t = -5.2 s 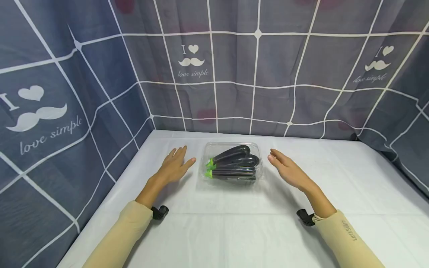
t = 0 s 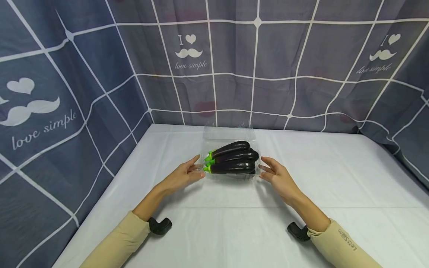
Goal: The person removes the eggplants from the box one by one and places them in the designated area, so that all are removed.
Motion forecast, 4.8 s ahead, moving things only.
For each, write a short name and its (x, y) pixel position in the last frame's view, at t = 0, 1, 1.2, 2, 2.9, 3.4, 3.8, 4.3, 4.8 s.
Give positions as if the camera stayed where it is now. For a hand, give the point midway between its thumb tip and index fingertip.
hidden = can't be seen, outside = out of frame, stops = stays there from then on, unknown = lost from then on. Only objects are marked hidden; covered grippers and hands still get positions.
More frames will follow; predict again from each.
dark purple eggplant with green stem: (231, 147) (231, 147) (231, 147) (231, 147) (230, 148) (230, 147) (228, 146) (232, 136) (237, 135)
right hand: (261, 166) (261, 161) (259, 156) (243, 139) (232, 142) (231, 145) (232, 143) (237, 137) (241, 135)

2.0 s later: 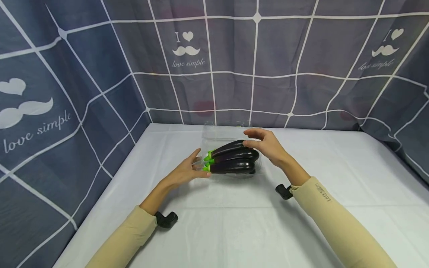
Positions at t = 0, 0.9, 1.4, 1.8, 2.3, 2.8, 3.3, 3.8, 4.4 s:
dark purple eggplant with green stem: (231, 147) (229, 147) (229, 147) (227, 146) (231, 135) (236, 134) (242, 133) (249, 131) (260, 134)
right hand: (243, 139) (231, 142) (231, 145) (231, 143) (237, 136) (241, 134) (244, 137) (248, 133) (256, 134)

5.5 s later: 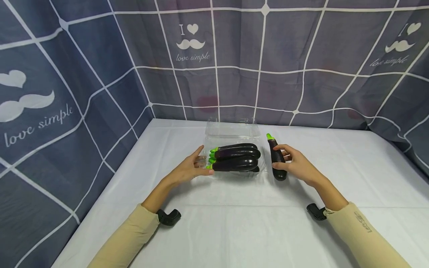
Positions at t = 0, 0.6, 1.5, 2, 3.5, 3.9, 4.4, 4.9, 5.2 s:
dark purple eggplant with green stem: (277, 158) (277, 162) (270, 166) (272, 166) (275, 169) stops
right hand: (273, 157) (272, 162) (273, 161) (275, 162) (276, 151) (267, 149) (260, 150) (248, 144) (241, 143)

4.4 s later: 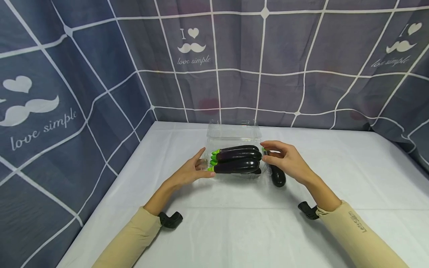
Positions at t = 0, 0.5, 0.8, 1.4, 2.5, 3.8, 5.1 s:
dark purple eggplant with green stem: (237, 155) (237, 155) (237, 155) (236, 154) (236, 151) (248, 141) (265, 151)
right hand: (261, 152) (249, 145) (242, 145) (233, 151) (236, 154) (246, 143) (259, 148)

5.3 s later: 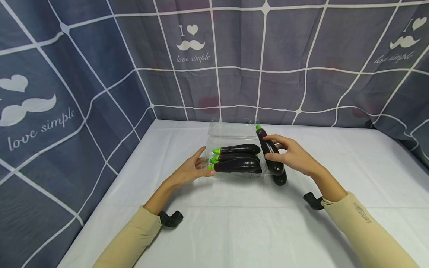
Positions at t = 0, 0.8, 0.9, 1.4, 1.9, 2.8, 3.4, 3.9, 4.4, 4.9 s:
dark purple eggplant with green stem: (269, 151) (286, 159) (287, 160) (291, 164) (291, 164) (290, 166) (290, 166) (289, 166) (290, 170) (290, 170)
right hand: (264, 148) (279, 154) (280, 155) (284, 159) (285, 160) (286, 162) (286, 163) (286, 163) (289, 161) (290, 159)

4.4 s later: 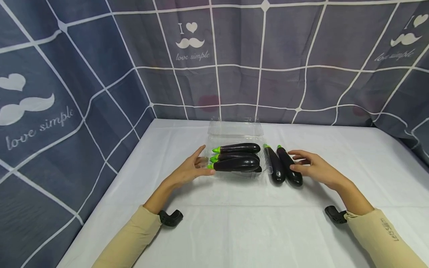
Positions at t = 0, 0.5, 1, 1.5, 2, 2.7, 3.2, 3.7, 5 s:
right hand: (289, 160) (289, 157) (283, 156) (270, 157) (258, 158) (247, 157) (233, 154) (228, 152) (229, 161)

